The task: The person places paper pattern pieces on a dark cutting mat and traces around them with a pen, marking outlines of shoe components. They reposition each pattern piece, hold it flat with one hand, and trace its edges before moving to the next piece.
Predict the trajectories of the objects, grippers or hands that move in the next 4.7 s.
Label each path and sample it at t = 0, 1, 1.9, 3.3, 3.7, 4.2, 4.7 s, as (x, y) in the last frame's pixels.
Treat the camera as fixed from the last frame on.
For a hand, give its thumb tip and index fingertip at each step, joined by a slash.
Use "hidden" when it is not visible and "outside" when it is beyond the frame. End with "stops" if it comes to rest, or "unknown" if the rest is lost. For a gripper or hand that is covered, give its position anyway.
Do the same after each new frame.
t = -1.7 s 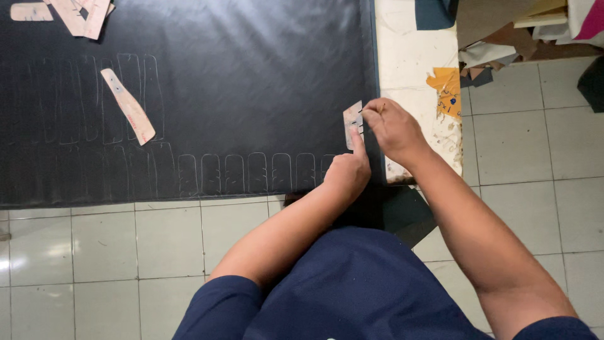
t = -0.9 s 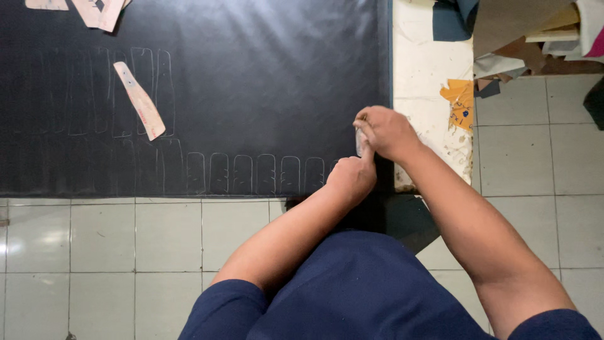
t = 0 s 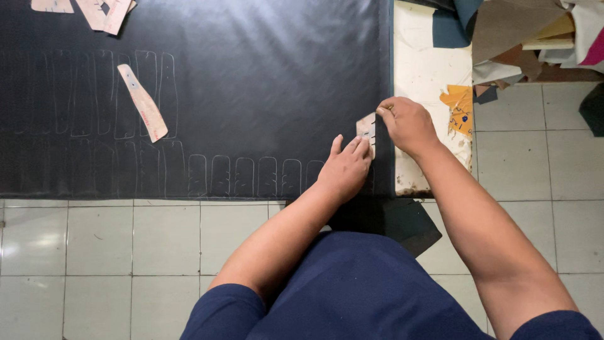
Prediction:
small notched paper pattern piece: (366, 135) (366, 136) (367, 136) (366, 136) (367, 136) (362, 141) (339, 136)
thin marking pen: (385, 108) (379, 135) (379, 160) (378, 133) (396, 139) (384, 138) (368, 142)
left hand: (363, 164)/(369, 148) (358, 163)/(370, 149) (351, 151)/(370, 151) (354, 165)/(367, 149) (342, 169)/(364, 149) (345, 161)/(350, 142) (336, 154)/(330, 141)
right hand: (380, 109)/(381, 108) (382, 133)/(381, 130) (380, 162)/(381, 158) (376, 132)/(376, 130) (392, 145)/(384, 141) (378, 140)/(372, 136) (363, 146)/(357, 139)

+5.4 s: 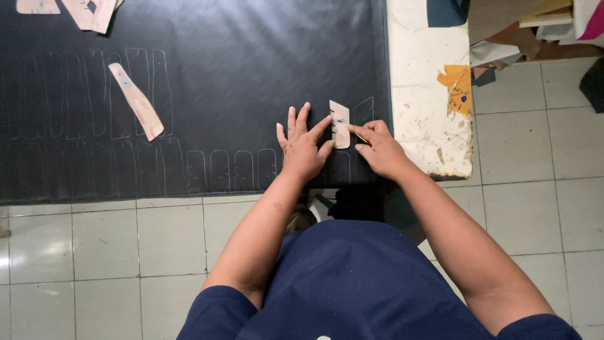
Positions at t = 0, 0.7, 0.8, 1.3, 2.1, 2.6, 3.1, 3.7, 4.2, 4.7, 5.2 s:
thin marking pen: (361, 138) (360, 138) (360, 138) (360, 139) (360, 139) (361, 116) (337, 130) (337, 119) (340, 106) (341, 95) (350, 97)
left hand: (333, 144)/(331, 118) (333, 145)/(330, 119) (333, 145)/(330, 119) (334, 145)/(330, 120) (334, 144)/(332, 117) (354, 153)/(342, 131) (352, 161)/(347, 148) (351, 159)/(343, 131) (352, 157)/(349, 144) (349, 153)/(348, 146) (334, 143)/(344, 137)
right hand: (360, 149)/(351, 127) (358, 149)/(348, 127) (358, 149)/(348, 126) (357, 150)/(349, 126) (356, 154)/(350, 127) (360, 119)/(359, 118) (331, 134)/(334, 135) (337, 120)/(338, 121) (338, 105)/(338, 103) (336, 95)/(338, 94) (347, 97)/(348, 96)

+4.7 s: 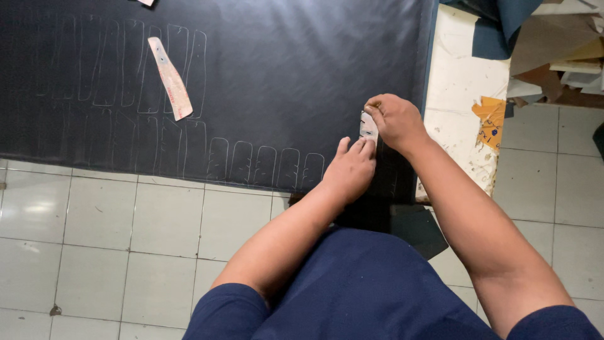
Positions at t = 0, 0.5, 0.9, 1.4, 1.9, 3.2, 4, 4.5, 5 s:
small notched paper pattern piece: (369, 131) (369, 136) (368, 135) (367, 136) (368, 136) (368, 137) (346, 131) stops
thin marking pen: (372, 107) (380, 111) (386, 122) (377, 160) (382, 142) (400, 138) (365, 147) stops
left hand: (369, 166)/(368, 159) (356, 153)/(366, 149) (354, 149)/(360, 150) (353, 147)/(359, 151) (355, 148)/(359, 148) (352, 150)/(362, 142) (335, 150)/(336, 126) stops
right hand: (367, 106)/(369, 106) (378, 110)/(378, 109) (386, 125)/(386, 121) (375, 162)/(376, 158) (382, 144)/(381, 141) (393, 143)/(384, 139) (362, 158)/(357, 136) stops

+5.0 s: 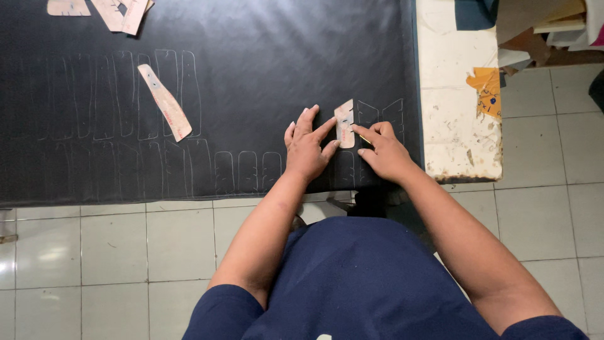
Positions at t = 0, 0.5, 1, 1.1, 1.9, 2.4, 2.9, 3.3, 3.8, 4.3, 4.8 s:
thin marking pen: (364, 138) (363, 139) (364, 138) (367, 129) (341, 125) (341, 102) (359, 92) (362, 94) (361, 107) (363, 121) (365, 131)
left hand: (337, 145)/(334, 121) (337, 144)/(334, 121) (334, 147)/(341, 134) (344, 145)/(348, 137) (353, 164)/(345, 135) (350, 154)/(344, 131) (347, 145)/(350, 142) (342, 144)/(348, 143) (339, 142)/(348, 140) stops
right hand: (362, 153)/(356, 128) (361, 153)/(355, 127) (361, 152)/(356, 127) (360, 129)/(358, 126) (335, 126)/(341, 128) (334, 102)/(340, 102) (353, 93)/(356, 93) (357, 95)/(361, 96) (360, 105)/(363, 104) (362, 119)/(363, 119) (365, 131)/(366, 129)

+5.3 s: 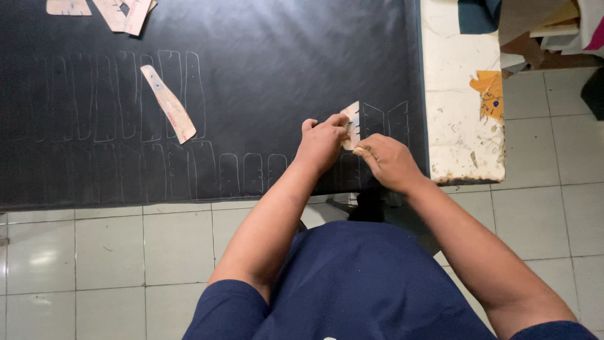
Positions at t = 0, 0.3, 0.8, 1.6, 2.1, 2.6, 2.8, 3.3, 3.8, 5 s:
small notched paper pattern piece: (352, 127) (353, 124) (353, 126) (351, 126) (330, 129) stops
thin marking pen: (361, 147) (351, 141) (368, 120) (378, 125) (354, 140) stops
left hand: (339, 138)/(348, 140) (342, 140)/(347, 140) (345, 144)/(345, 141) (339, 143)/(342, 141) (318, 147)/(315, 126) (321, 145)/(318, 123) (320, 145)/(317, 123) (320, 145)/(318, 122) (320, 145)/(318, 122) (322, 148)/(330, 138)
right hand: (356, 151)/(359, 148) (347, 143)/(347, 140) (367, 116)/(366, 117) (373, 123)/(365, 129) (351, 147)/(342, 132) (349, 156)/(338, 132) stops

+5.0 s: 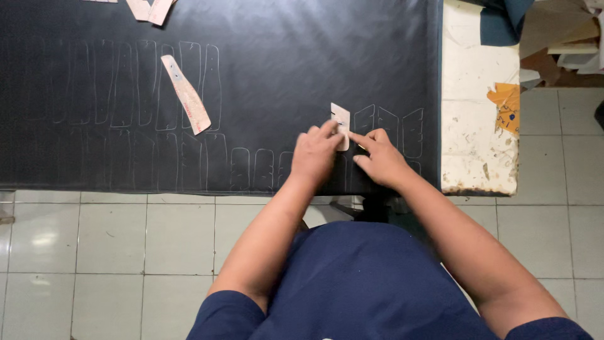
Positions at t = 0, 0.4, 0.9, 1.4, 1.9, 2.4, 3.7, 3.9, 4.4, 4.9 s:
thin marking pen: (362, 146) (340, 120) (335, 122) (339, 115) (341, 104) (341, 93) (352, 145) (349, 148) (346, 138) (354, 122)
left hand: (332, 149)/(341, 140) (353, 160)/(341, 135) (352, 162)/(339, 136) (350, 155)/(340, 131) (348, 153)/(347, 139) (338, 147)/(346, 143) (332, 143)/(338, 142) stops
right hand: (356, 159)/(351, 134) (339, 118)/(340, 118) (329, 125)/(333, 125) (335, 119)/(337, 117) (338, 106)/(341, 105) (336, 95)/(338, 93) (350, 149)/(351, 145) (347, 151)/(350, 147) (344, 142)/(344, 137) (354, 120)/(354, 118)

